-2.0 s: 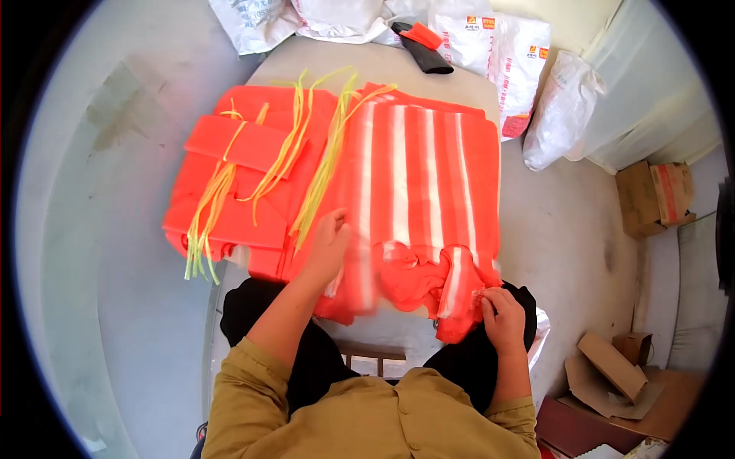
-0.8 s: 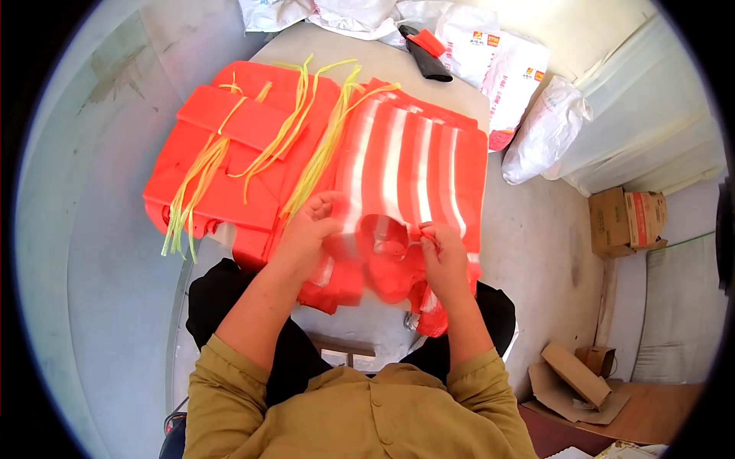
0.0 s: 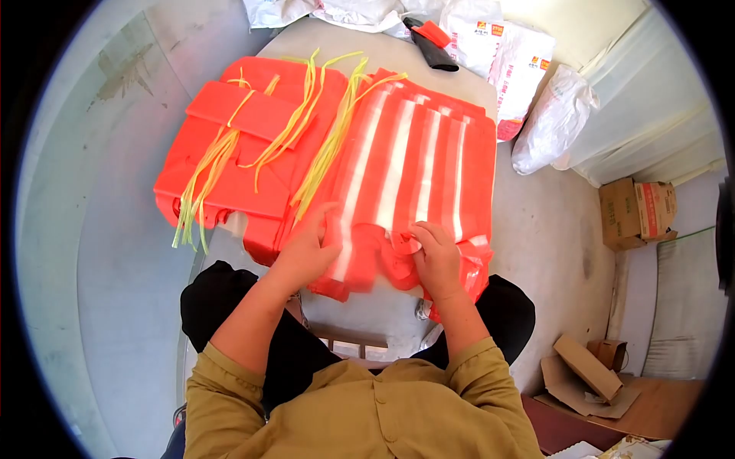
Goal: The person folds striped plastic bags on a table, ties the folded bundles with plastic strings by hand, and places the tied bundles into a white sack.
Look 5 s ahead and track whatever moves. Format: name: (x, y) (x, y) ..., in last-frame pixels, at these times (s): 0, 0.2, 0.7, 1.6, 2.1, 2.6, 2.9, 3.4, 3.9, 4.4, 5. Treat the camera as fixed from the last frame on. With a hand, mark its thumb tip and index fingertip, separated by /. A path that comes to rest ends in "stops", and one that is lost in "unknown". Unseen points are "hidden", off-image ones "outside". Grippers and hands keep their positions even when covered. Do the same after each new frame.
left hand: (337, 251)/(336, 209) (334, 241)/(335, 204) (386, 216)/(388, 194) (374, 225)/(384, 214) (381, 218)/(389, 210) (379, 208)/(383, 192) (378, 217)/(389, 201) (380, 221)/(393, 206) (384, 229)/(393, 223) stops
right hand: (421, 245)/(413, 230) (413, 251)/(405, 240) (408, 261)/(401, 249) (402, 260)/(398, 251) (402, 261)/(398, 251) (403, 261)/(400, 252) (402, 261)/(399, 251) (402, 260)/(397, 250) (403, 254)/(400, 244) (433, 232)/(440, 214) (478, 225)/(483, 210)

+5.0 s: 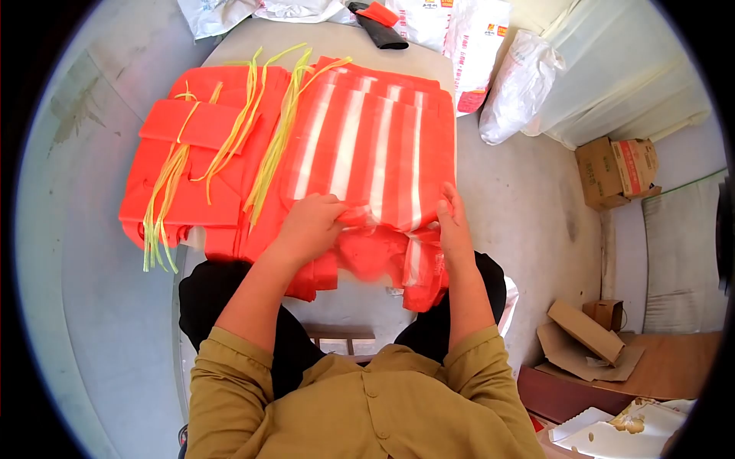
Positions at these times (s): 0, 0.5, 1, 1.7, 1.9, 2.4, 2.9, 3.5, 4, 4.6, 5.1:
batch of red-and-white striped plastic bags: (365, 172) (365, 179) (362, 187) (362, 183) (362, 179) (364, 165) stops
left hand: (339, 220)/(344, 216) (339, 223)/(344, 218) (337, 232)/(348, 225) (334, 236)/(349, 223) (334, 238)/(351, 224) (333, 239)/(341, 230) (334, 239)/(341, 230) (333, 238)/(337, 231) (340, 237)/(346, 231) (348, 223)/(350, 216) (345, 230)/(350, 213)
right hand: (439, 203)/(444, 186) (447, 241)/(428, 227) (430, 280)/(415, 266) (414, 247)/(410, 234) (405, 222)/(399, 219) (369, 205)/(365, 205) (363, 204)/(363, 196) (358, 205)/(357, 197) (355, 209)/(357, 197) (370, 225)/(372, 210) (371, 221)/(371, 208)

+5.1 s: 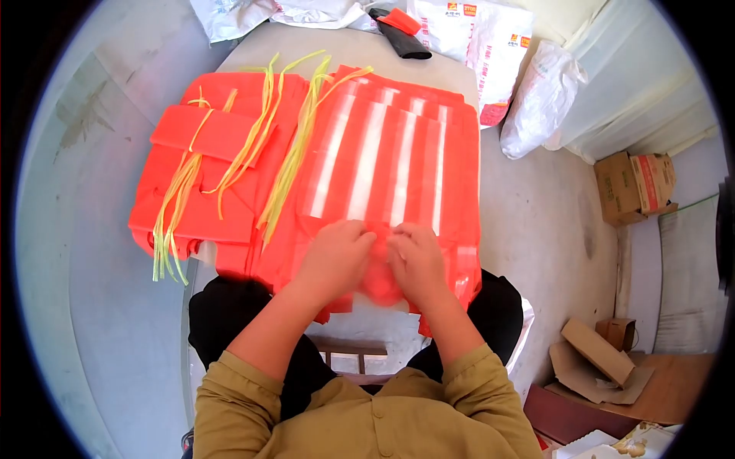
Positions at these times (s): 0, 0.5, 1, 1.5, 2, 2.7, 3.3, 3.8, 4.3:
batch of red-and-white striped plastic bags: (387, 184) (384, 180) (383, 186) (383, 204) (390, 201) (391, 201) (392, 201) stops
left hand: (363, 254)/(369, 237) (350, 247)/(363, 230) (323, 240)/(329, 227) (325, 244)/(319, 218) (321, 226)/(312, 200) (317, 226)/(306, 204) (308, 238)/(322, 219) stops
right hand: (390, 246)/(391, 233) (395, 254)/(383, 236) (401, 250)/(395, 242) (409, 228)/(411, 230) (444, 235)/(452, 210) (457, 254)/(455, 249) (464, 256)/(456, 239) stops

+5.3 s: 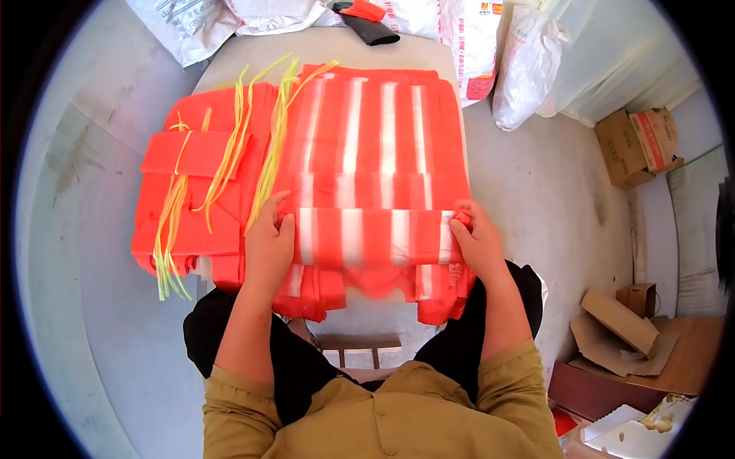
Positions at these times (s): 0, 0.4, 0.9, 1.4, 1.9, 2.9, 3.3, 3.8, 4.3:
batch of red-and-white striped plastic bags: (374, 225) (374, 223) (364, 223) (371, 224) (373, 210) (374, 205) (393, 178) (376, 214) (373, 211)
left hand: (288, 217)/(284, 194) (292, 215)/(288, 197) (327, 258)/(330, 220) (315, 257)/(331, 225) (327, 225)/(331, 192) (326, 218)/(336, 196) (352, 242)/(352, 219) (356, 263)/(348, 212) (352, 270)/(360, 246)
right hand: (453, 221)/(457, 208) (447, 220)/(455, 196) (418, 262)/(405, 225) (423, 254)/(408, 227) (419, 209)/(418, 176) (428, 217)/(412, 197) (432, 192)/(436, 167) (388, 212)/(381, 187) (384, 166)/(368, 160)

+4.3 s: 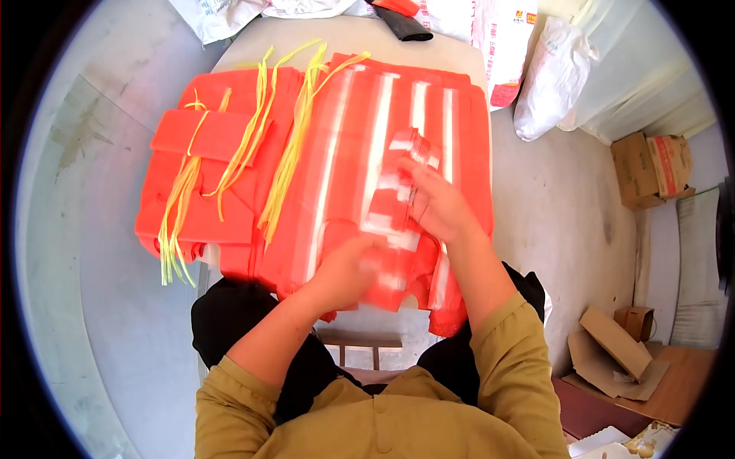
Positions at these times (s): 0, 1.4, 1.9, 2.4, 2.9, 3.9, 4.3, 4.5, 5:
batch of red-and-white striped plastic bags: (399, 216) (390, 241) (393, 242) (392, 243) (366, 246) (338, 227) (331, 231) stops
yellow plastic string: hidden hidden (289, 143) (276, 152) (329, 190) (379, 223) (373, 224) stops
left hand: (371, 274)/(381, 250) (376, 300)/(376, 241) (272, 224)/(263, 222) (270, 230)/(271, 234) (351, 267)/(356, 258) (318, 248)/(316, 215) (302, 200)/(306, 184) (303, 196)/(303, 186) (298, 201)/(288, 193)
right hand: (414, 170)/(397, 161) (384, 278)/(425, 234) (394, 278)/(428, 233) (400, 274)/(398, 247) (376, 277)/(369, 256) (445, 236)/(449, 236) (433, 254)/(438, 264) (431, 246)/(434, 260) (446, 225)/(435, 234)

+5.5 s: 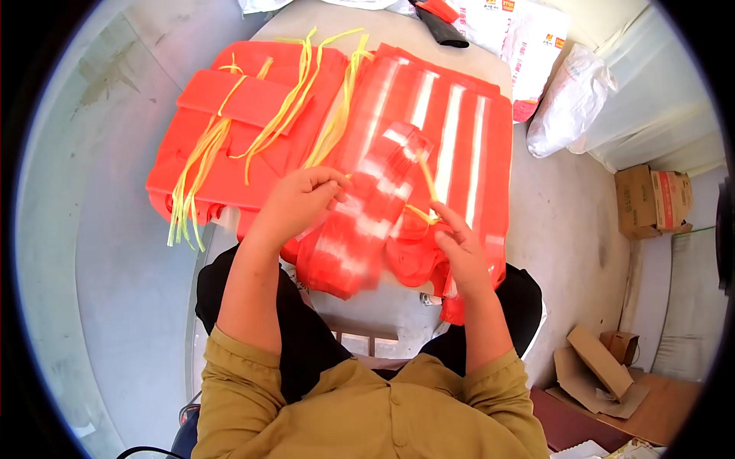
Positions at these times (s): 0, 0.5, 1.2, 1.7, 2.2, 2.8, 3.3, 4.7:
yellow plastic string: (409, 208) (411, 203) (413, 208) (388, 178) (387, 183) (393, 195) (377, 186) (373, 193)
left hand: (337, 186)/(345, 186) (348, 180)/(350, 178) (342, 178)/(342, 172) (391, 211)/(400, 202) (389, 193)/(389, 190) (383, 194)/(391, 188) (357, 178)/(363, 171) (362, 186)/(355, 186)
right hand: (441, 231)/(435, 207) (453, 224)/(457, 192) (490, 251)/(489, 231) (410, 181)/(394, 161) (399, 218)/(402, 204) (400, 210)/(395, 204) (407, 203)/(405, 186) (398, 194)/(393, 202)

